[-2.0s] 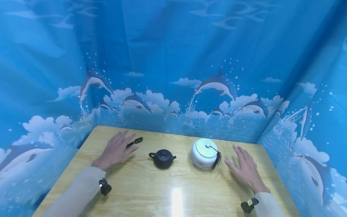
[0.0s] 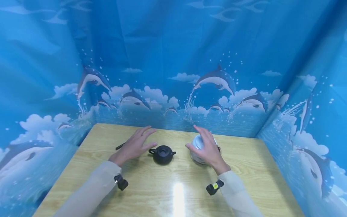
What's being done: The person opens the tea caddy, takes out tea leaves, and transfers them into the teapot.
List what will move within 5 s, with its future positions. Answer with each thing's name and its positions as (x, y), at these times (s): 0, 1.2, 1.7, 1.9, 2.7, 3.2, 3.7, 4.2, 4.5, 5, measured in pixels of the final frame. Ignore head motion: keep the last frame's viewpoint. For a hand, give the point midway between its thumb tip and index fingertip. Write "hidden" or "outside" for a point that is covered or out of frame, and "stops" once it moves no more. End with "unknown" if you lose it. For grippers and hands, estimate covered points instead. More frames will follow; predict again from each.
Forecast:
small black teapot lid: (163, 151) (163, 151) (163, 151) (163, 151) (163, 151) (163, 151) (163, 151) (160, 157) (155, 165) (156, 175)
right hand: (190, 135) (168, 147) (166, 150) (166, 151) stops

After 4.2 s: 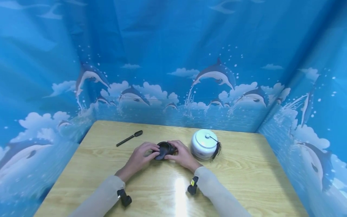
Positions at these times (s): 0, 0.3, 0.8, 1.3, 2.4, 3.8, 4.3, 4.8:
small black teapot lid: (160, 154) (155, 162) (156, 172) stops
left hand: (159, 153) (155, 160) (157, 170) (157, 171) (166, 150) (195, 128) (205, 129) (207, 133)
right hand: (166, 149) (165, 149) (165, 149) (165, 149) (175, 132) (213, 132) (213, 138) (211, 140)

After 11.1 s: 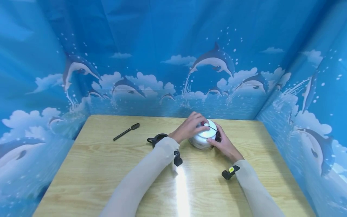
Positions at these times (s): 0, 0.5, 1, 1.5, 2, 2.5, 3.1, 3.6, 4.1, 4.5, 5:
white tea caddy lid with tassel: (207, 129) (207, 129) (207, 129) (208, 127) (212, 127) (217, 149) (202, 163) (199, 166) stops
left hand: (209, 126) (209, 127) (209, 126) (210, 125) (214, 126) (218, 148) (205, 163) (202, 167) (201, 168) (200, 165) (186, 149)

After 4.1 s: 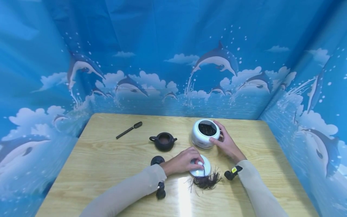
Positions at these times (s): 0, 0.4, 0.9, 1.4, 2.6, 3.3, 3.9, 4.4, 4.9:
dark tea scoop: (129, 130) (129, 130) (129, 130) (129, 130) (129, 130) (128, 130) (129, 128) (130, 126) (137, 121)
left hand: (203, 167) (202, 165) (189, 148) (166, 134) (127, 132) (121, 134) (120, 128) (122, 124) (129, 119)

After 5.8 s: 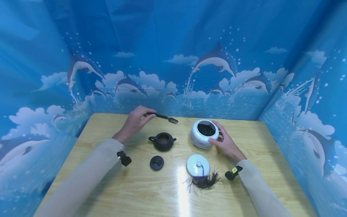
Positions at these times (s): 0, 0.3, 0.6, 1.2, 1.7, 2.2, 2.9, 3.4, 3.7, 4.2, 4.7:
dark tea scoop: (163, 117) (171, 117) (181, 116) (195, 120) (198, 122) (200, 126) (198, 125) (197, 126) (196, 126) (194, 123) (193, 122)
left hand: (155, 114) (163, 115) (173, 114) (188, 117) (195, 121) (197, 127) (200, 128) (199, 129) (195, 125) (188, 120) (186, 119)

